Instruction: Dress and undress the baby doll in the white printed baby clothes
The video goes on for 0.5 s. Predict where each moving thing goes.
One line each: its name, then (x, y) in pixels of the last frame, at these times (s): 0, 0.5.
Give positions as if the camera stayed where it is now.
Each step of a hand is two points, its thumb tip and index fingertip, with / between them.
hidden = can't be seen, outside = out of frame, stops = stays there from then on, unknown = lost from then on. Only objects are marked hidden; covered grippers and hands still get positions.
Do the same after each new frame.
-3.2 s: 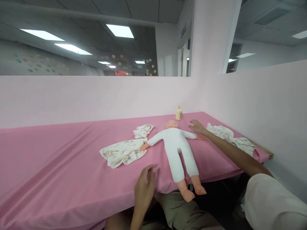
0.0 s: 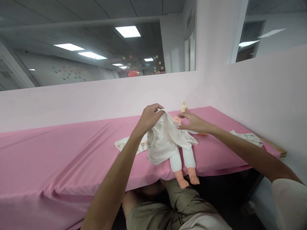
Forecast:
white printed long-sleeved baby shirt: (164, 139) (148, 159)
left hand: (162, 113)/(164, 113) (142, 128)/(143, 129)
right hand: (180, 125)/(179, 118) (176, 131)/(175, 133)

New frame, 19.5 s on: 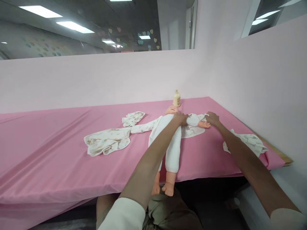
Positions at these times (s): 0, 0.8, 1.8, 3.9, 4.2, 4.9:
left hand: (187, 125)/(187, 118) (187, 123)/(187, 117) (200, 118)/(195, 117) (160, 132)/(161, 130) (163, 136)/(161, 135) (156, 142)/(157, 142)

